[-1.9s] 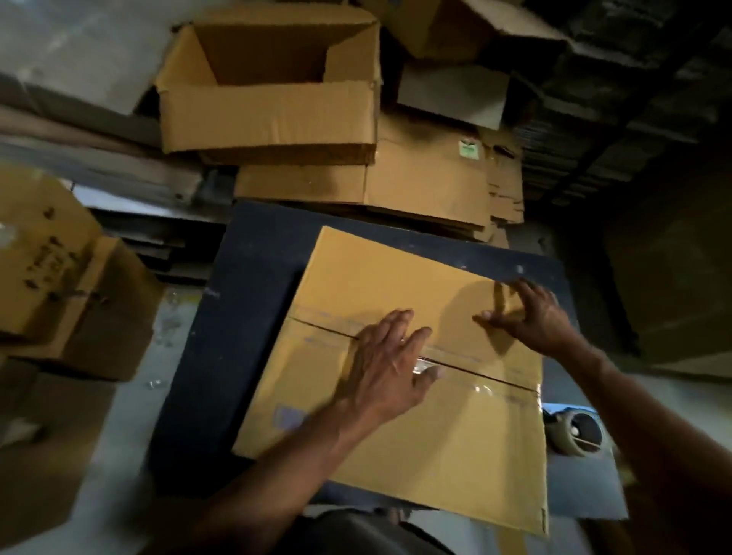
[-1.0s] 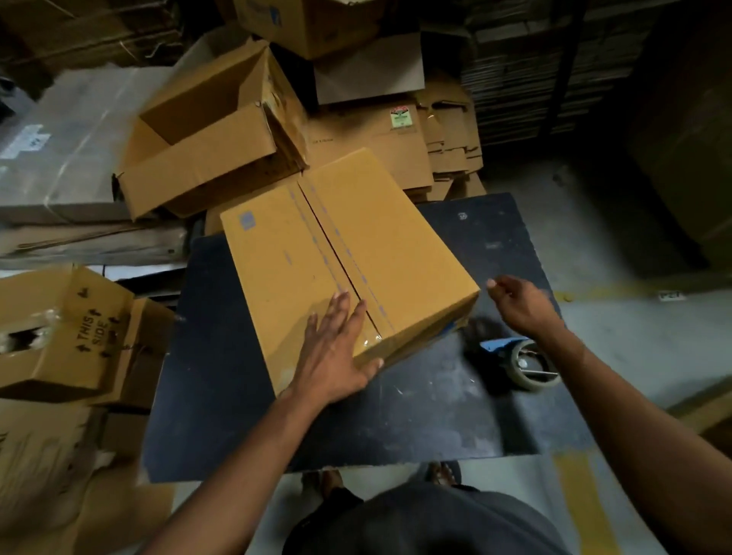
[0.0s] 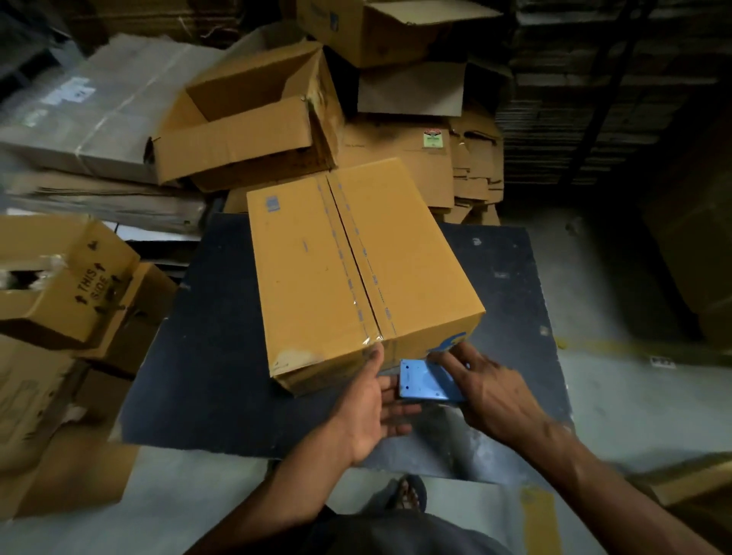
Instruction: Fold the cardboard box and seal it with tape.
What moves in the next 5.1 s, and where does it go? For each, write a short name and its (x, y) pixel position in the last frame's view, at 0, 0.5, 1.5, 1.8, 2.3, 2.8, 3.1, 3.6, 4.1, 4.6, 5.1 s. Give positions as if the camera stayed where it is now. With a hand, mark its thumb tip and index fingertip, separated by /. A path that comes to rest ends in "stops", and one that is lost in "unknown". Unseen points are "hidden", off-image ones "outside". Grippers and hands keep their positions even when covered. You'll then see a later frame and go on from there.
closed yellow-brown cardboard box: (357, 272) (356, 262) (356, 262) (356, 262) (356, 262) (357, 264) (356, 266) (356, 268) (346, 267) (295, 269) (296, 274)
blue tape dispenser with tape roll: (437, 382) (324, 355) (333, 350) (334, 348) (336, 349) (388, 335) (427, 328) (428, 328) (467, 323) (397, 345) (464, 323)
left hand: (381, 347)/(418, 382) (266, 371)/(274, 367) (262, 372)/(269, 384) (265, 370)/(277, 383) (232, 367)/(245, 379) (305, 364)/(299, 345) (304, 366)/(298, 344) (353, 365)/(367, 341) (336, 363)/(354, 334) (352, 375)/(348, 338) (358, 368)/(352, 333)
right hand: (463, 408)/(437, 361) (341, 374)/(300, 336) (341, 359)/(300, 337) (346, 360)/(303, 338) (351, 356)/(306, 342) (393, 332)/(364, 319) (435, 326)/(401, 314) (441, 329)/(402, 321) (496, 318)/(446, 311) (418, 352)/(381, 335) (478, 323)/(435, 309)

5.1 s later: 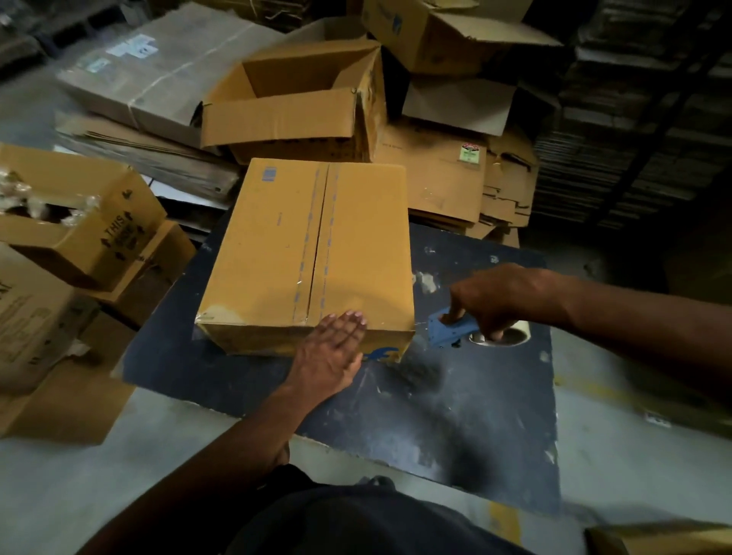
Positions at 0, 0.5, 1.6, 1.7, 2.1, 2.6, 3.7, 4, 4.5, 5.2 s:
closed yellow-brown cardboard box: (315, 254) (319, 253) (362, 263) (363, 265) (377, 270) (341, 266) (329, 265) (329, 265) (322, 268) (318, 267)
blue tape dispenser with tape roll: (469, 330) (477, 345) (467, 394) (470, 392) (467, 380) (490, 372) stops
left hand: (359, 352)/(358, 319) (362, 357)/(359, 320) (428, 369)/(416, 341) (434, 375)/(420, 344) (420, 358)/(414, 338) (414, 312)/(418, 309) (409, 312)/(425, 311) stops
right hand: (483, 329)/(444, 309) (492, 343)/(454, 324) (463, 382)/(469, 379) (459, 375)/(467, 368) (472, 366)/(476, 353) (454, 365)/(445, 329) (370, 352)/(420, 349) (363, 360)/(400, 344) (406, 331)/(409, 328) (406, 326)/(407, 324)

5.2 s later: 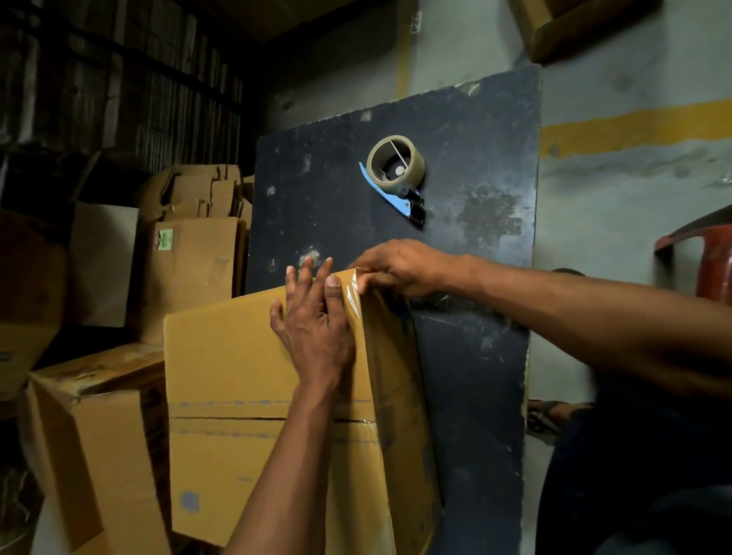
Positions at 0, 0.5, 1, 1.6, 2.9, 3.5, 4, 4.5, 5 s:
closed yellow-brown cardboard box: (297, 414) (301, 422) (297, 432) (290, 441) (285, 430) (286, 426) stops
left hand: (332, 279)/(328, 257) (329, 281)/(325, 257) (324, 289)/(313, 266) (329, 458)/(307, 425) outside/(348, 471) (408, 546)/(344, 470) (421, 538)/(347, 470) (421, 528)/(346, 467) (448, 526)/(357, 473)
right hand: (352, 281)/(353, 279) (359, 319)/(339, 249) (364, 346)/(338, 251) (366, 369)/(318, 303) (397, 513)/(328, 442) (397, 531)/(329, 460) (431, 497)/(351, 466) (425, 540)/(347, 456) (444, 551)/(349, 462)

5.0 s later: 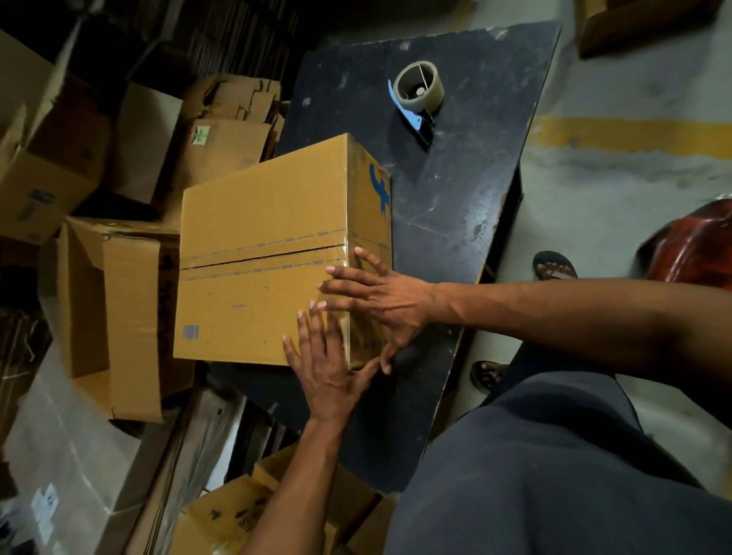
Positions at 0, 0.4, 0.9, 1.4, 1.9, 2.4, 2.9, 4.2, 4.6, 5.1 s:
closed yellow-brown cardboard box: (286, 254) (285, 258) (282, 259) (281, 260) (270, 257) (284, 267) (337, 288) (305, 313) (313, 305) (312, 245)
left hand: (385, 358)/(327, 308) (341, 368)/(314, 325) (355, 363)/(316, 324) (363, 350)/(325, 321) (343, 343)/(328, 319) (267, 320)/(245, 345) (275, 326)/(258, 341) (342, 371)/(300, 349) (364, 308)/(327, 335) (322, 289)/(299, 297)
right hand: (378, 369)/(323, 293) (370, 363)/(322, 297) (362, 354)/(321, 294) (361, 350)/(324, 295) (355, 344)/(323, 293) (281, 196)/(273, 166) (365, 274)/(372, 233) (367, 239)/(377, 243) (293, 198)/(294, 178) (382, 159)/(346, 146)

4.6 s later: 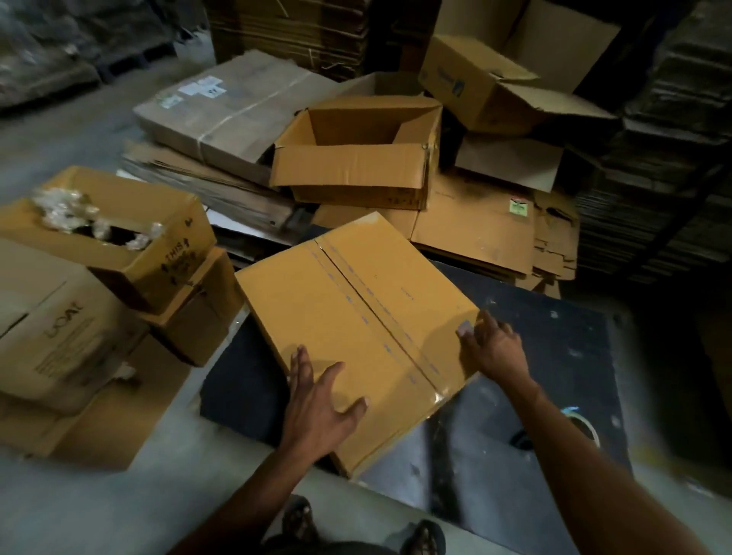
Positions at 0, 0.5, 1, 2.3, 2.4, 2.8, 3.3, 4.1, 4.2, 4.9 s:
closed yellow-brown cardboard box: (366, 332) (418, 333) (425, 312) (431, 303) stops
blue tape dispenser with tape roll: (578, 426) (578, 426) (554, 436) (474, 429) (460, 423) (390, 388) (435, 377) (427, 375) stops
left hand: (365, 397)/(342, 359) (380, 352)/(374, 329) (471, 390)/(459, 360) (433, 387)/(452, 420) (428, 381)/(440, 406) (353, 378)/(366, 380) (324, 383)/(326, 394) (331, 382)/(333, 396) (333, 384)/(334, 397) (348, 396)/(350, 404)
right hand: (461, 327)/(479, 322) (497, 417)/(509, 379) (561, 380)/(551, 374) (494, 455)/(485, 409) (480, 447)/(472, 401) (389, 422)/(379, 353) (437, 395)/(407, 365) (432, 384)/(396, 361) (429, 381)/(393, 361) (427, 380)/(389, 364)

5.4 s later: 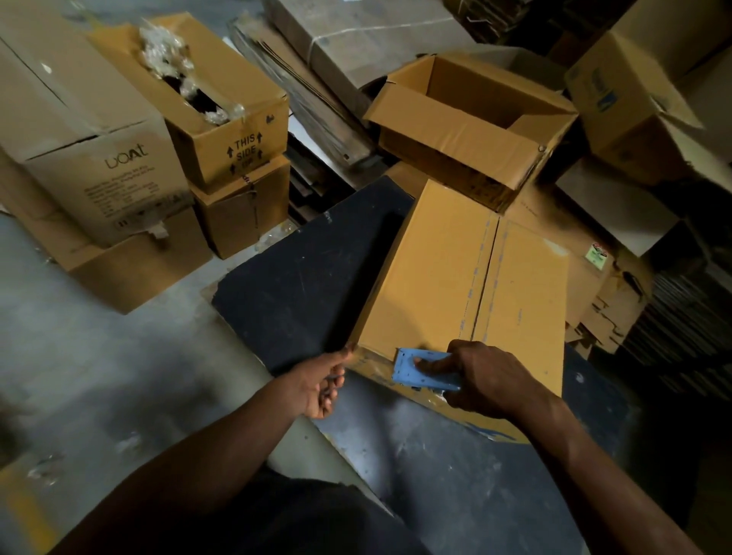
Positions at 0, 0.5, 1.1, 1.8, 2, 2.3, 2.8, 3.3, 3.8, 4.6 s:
closed yellow-brown cardboard box: (471, 307) (476, 302) (468, 303) (458, 308) (455, 304) (459, 307) (452, 305) (452, 309) (459, 316) (479, 311)
blue tape dispenser with tape roll: (430, 371) (430, 373) (516, 422) (525, 431) (530, 433) (588, 462) (580, 460) (646, 491) (598, 489) (569, 525)
left hand: (353, 350)/(339, 375) (401, 374)/(396, 334) (390, 361)/(402, 347) (458, 406)/(475, 384) (448, 394)/(474, 384) (469, 403)/(475, 386) (508, 458)/(516, 411) (503, 462)/(510, 412) (536, 465)/(534, 422) (568, 490)/(546, 441)
right hand: (442, 386)/(412, 349) (448, 388)/(415, 353) (527, 430)/(503, 393) (543, 440)/(506, 403) (545, 443)/(519, 406) (600, 472)/(571, 437) (609, 477)/(569, 440) (671, 510)/(632, 460) (608, 493)/(587, 466) (568, 514)/(567, 504)

